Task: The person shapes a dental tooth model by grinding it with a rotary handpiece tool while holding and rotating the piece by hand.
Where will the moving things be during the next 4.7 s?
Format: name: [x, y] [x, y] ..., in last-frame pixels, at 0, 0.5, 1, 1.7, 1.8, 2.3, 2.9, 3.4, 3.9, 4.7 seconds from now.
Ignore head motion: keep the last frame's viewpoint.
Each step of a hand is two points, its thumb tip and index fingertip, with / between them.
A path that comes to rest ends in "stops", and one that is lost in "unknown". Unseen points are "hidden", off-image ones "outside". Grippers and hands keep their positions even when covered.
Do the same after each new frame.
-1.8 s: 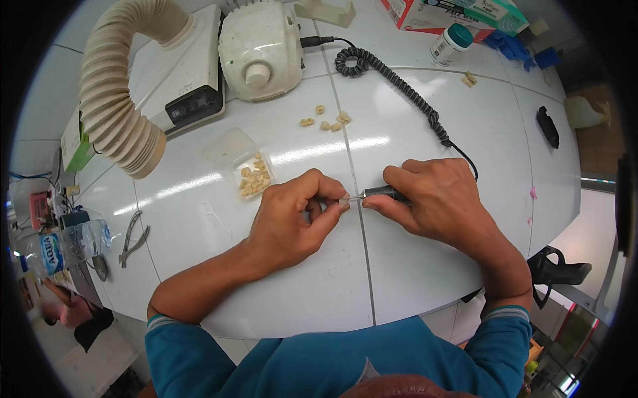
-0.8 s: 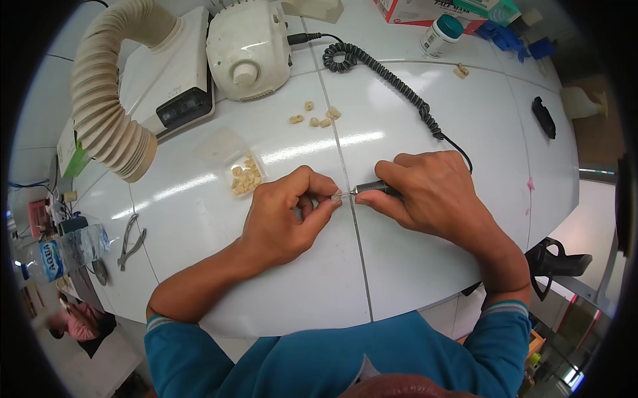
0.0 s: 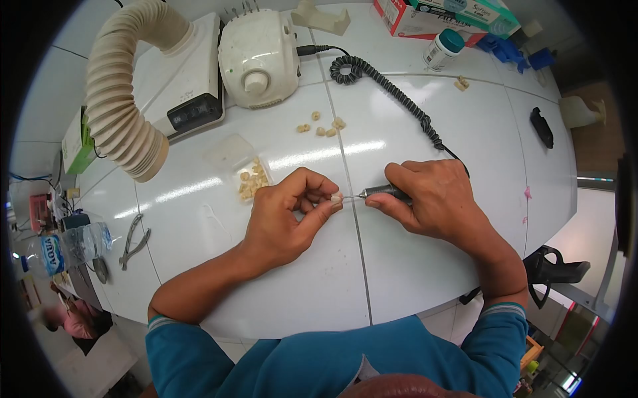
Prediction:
small ivory tooth model: [336, 198] [336, 198] [335, 199] [329, 196] [328, 192] [324, 188] [330, 191] stops
left hand: [331, 206]/[328, 194] [333, 208]/[330, 192] [331, 208]/[335, 194] [328, 198]/[333, 189] [325, 194]/[330, 187] [326, 196]/[328, 177] [327, 203]/[326, 184] [329, 202]/[327, 187] [329, 207]/[329, 191] [329, 202]/[331, 188]

